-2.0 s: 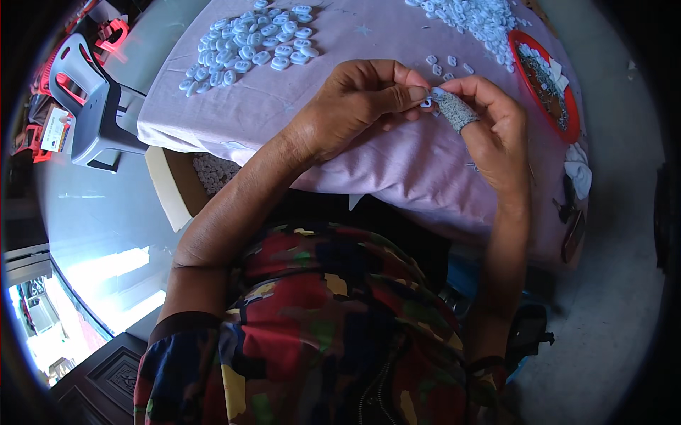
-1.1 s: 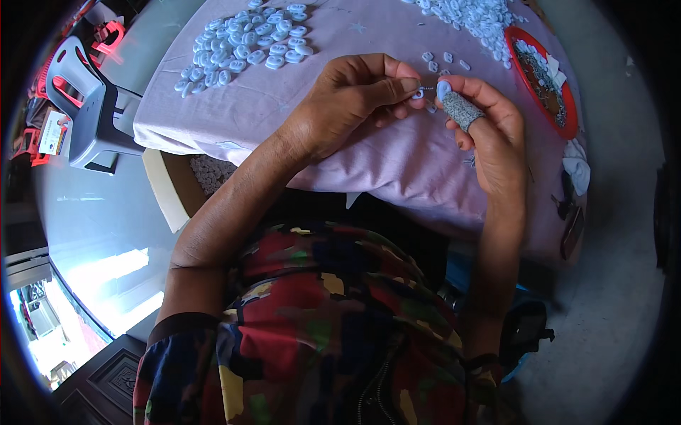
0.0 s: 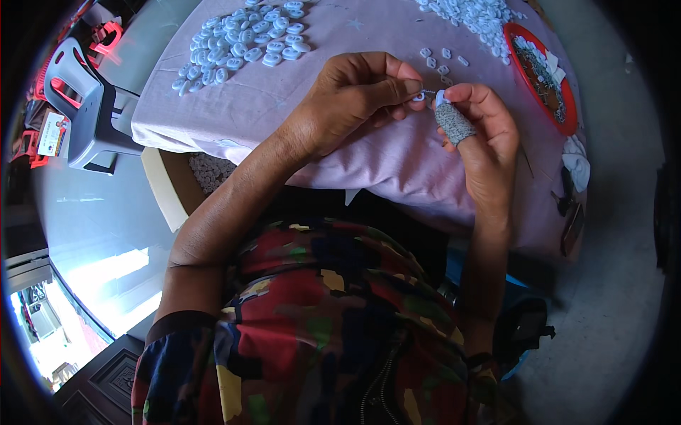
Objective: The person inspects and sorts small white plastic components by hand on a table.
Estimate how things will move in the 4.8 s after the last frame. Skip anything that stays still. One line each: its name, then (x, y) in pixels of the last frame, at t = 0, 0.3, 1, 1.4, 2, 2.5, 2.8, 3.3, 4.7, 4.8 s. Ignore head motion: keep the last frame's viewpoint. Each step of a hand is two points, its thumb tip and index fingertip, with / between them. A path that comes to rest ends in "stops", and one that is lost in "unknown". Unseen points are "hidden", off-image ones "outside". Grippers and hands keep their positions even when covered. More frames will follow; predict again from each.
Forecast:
white oval plastic shell: (442, 98) (443, 97) (436, 98) (431, 95) (429, 91) (433, 98) (435, 99) (432, 99) (426, 98) (425, 98)
left hand: (411, 84)/(419, 85) (412, 83)/(418, 86) (413, 89)/(418, 92) (417, 88)/(421, 90) (414, 86)/(421, 90) (424, 89)/(428, 91) (427, 87)/(428, 91) (424, 88)/(425, 95) (411, 87)/(419, 91) (410, 88)/(417, 90)
right hand: (450, 115)/(447, 90) (451, 114)/(451, 87) (448, 114)/(445, 85) (442, 114)/(438, 82) (440, 107)/(438, 79) (438, 110)/(437, 81) (424, 111)/(434, 78) (431, 112)/(429, 74) (435, 108)/(435, 100) (435, 108)/(434, 100)

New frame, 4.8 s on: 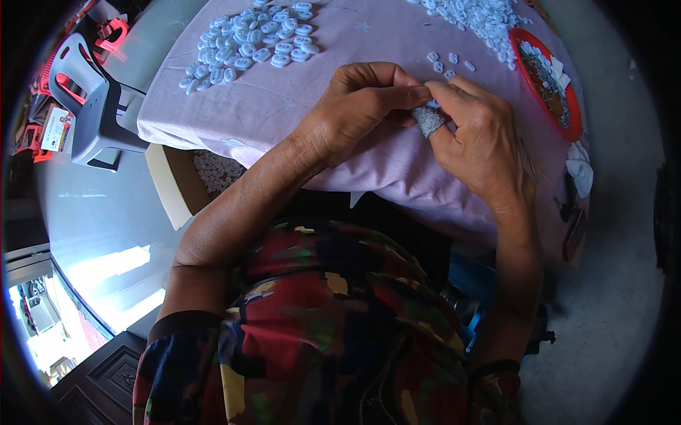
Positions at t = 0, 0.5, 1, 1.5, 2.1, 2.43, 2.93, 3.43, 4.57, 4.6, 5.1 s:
handful of small white plastic pieces: hidden hidden hidden hidden hidden outside (449, 26) (455, 82) (448, 73) stops
left hand: (418, 92)/(425, 95) (412, 86)/(422, 87) (403, 87)/(405, 97) (217, 39)/(212, 25) (300, 41)/(312, 15) (375, 5)/outside (431, 37)/(445, 23) (443, 76)/(462, 66) (393, 80)/(399, 68) (391, 83)/(398, 71) (402, 104)/(404, 87)
right hand: (442, 113)/(442, 105) (435, 109)/(430, 87) (426, 111)/(415, 76) (431, 102)/(423, 81) (439, 109)/(434, 89) (486, 107)/(484, 83) (524, 110)/(530, 91) (493, 114)/(495, 94) (470, 135)/(460, 113) (470, 135)/(459, 112) (485, 132)/(478, 110)

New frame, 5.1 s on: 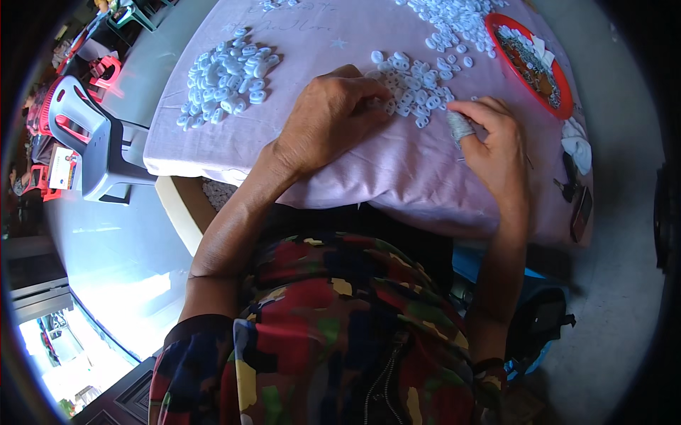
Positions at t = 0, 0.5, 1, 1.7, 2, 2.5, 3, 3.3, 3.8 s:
small white plastic insert: hidden hidden hidden (416, 108) (417, 109) (423, 103) (424, 117) (424, 120) (423, 127)
left hand: (381, 113)/(381, 96) (370, 94)/(372, 88) (419, 121)/(424, 107) (413, 104)/(416, 101) (415, 100)/(418, 100) (415, 106)/(427, 96) (416, 117)/(426, 111) (416, 118)/(427, 110) (414, 122)/(427, 113)
right hand: (468, 125)/(457, 105) (473, 152)/(468, 134) (479, 148)/(470, 130) (476, 163)/(470, 146) (457, 131)/(455, 118) (459, 122)/(456, 106) (447, 126)/(442, 108) (447, 129)/(439, 110) (441, 135)/(437, 113)

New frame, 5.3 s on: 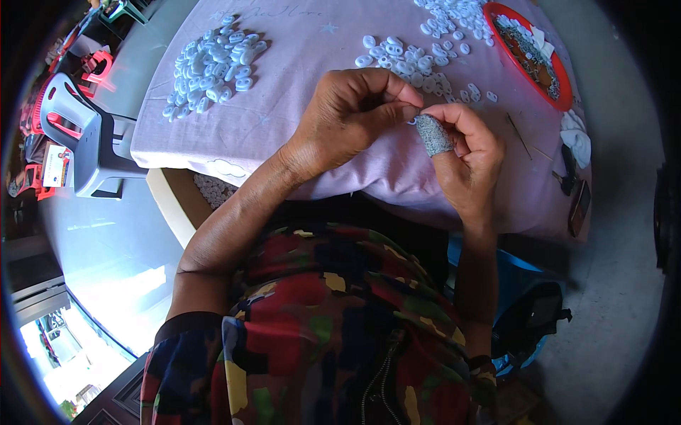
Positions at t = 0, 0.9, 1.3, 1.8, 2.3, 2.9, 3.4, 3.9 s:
small white plastic insert: (412, 120) (366, 73) (370, 80) (393, 98) (393, 97) (392, 102) stops
white oval plastic shell: hidden (372, 110) (382, 103) (413, 101) (410, 96) (414, 96) (410, 99) (405, 98)
left hand: (409, 111)/(416, 106) (358, 61)/(369, 52) (360, 72)/(376, 72) (385, 91)/(397, 91) (388, 90)/(398, 94) (385, 94)/(391, 91) stops
right hand: (430, 129)/(425, 115) (411, 124)/(389, 96) (408, 117)/(396, 100) (429, 117)/(415, 98) (422, 113)/(411, 86) (429, 114)/(417, 85) (424, 115)/(414, 90) (414, 115)/(409, 92)

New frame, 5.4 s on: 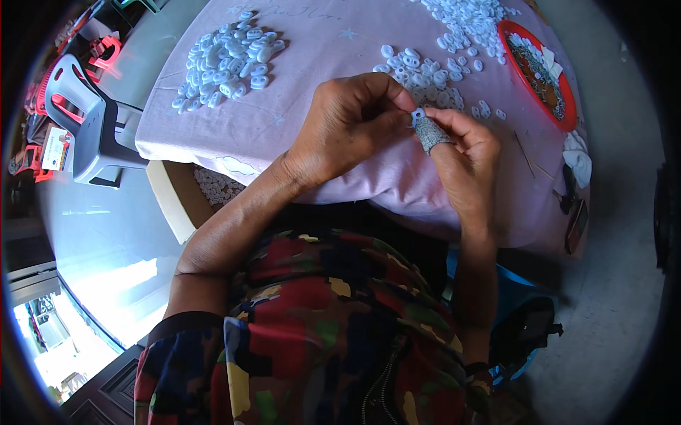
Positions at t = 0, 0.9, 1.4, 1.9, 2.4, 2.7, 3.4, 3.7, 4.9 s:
left hand: (405, 118)/(407, 111) (409, 112)/(411, 108) (405, 114)/(404, 110) (409, 114)/(408, 109) (411, 117)/(410, 114) (408, 108)/(411, 108) (412, 117)/(422, 107) (412, 122)/(424, 111) (412, 113)/(418, 111)
right hand: (427, 130)/(420, 113) (436, 134)/(426, 104) (431, 136)/(420, 108) (435, 140)/(424, 110) (435, 143)/(421, 111) (420, 131)/(419, 101) (445, 141)/(434, 105) (446, 142)/(434, 109) (440, 132)/(431, 102)

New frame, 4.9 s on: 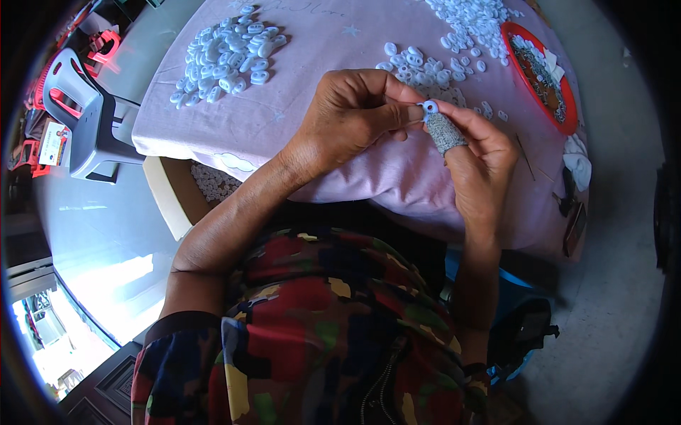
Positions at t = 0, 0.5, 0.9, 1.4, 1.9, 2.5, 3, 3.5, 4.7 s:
white oval plastic shell: (430, 108) (428, 107) (433, 121) (428, 121) (426, 119) (343, 84) (277, 65) stops
small white plastic insert: hidden hidden hidden hidden hidden (406, 122) (406, 122) hidden (422, 128)
left hand: (416, 112)/(422, 109) (418, 105)/(423, 106) (426, 110)/(426, 116) (423, 115)/(424, 120) (419, 109)/(417, 119) (342, 62)/(345, 58) (367, 101)/(370, 91) (407, 123)/(403, 114) (418, 120)/(418, 129)
right hand: (444, 132)/(435, 101) (424, 132)/(435, 101) (430, 140)/(439, 107) (433, 134)/(433, 102) (433, 128)/(429, 100) (451, 138)/(450, 118) (451, 140)/(441, 119) (433, 141)/(430, 115) (454, 149)/(449, 131)

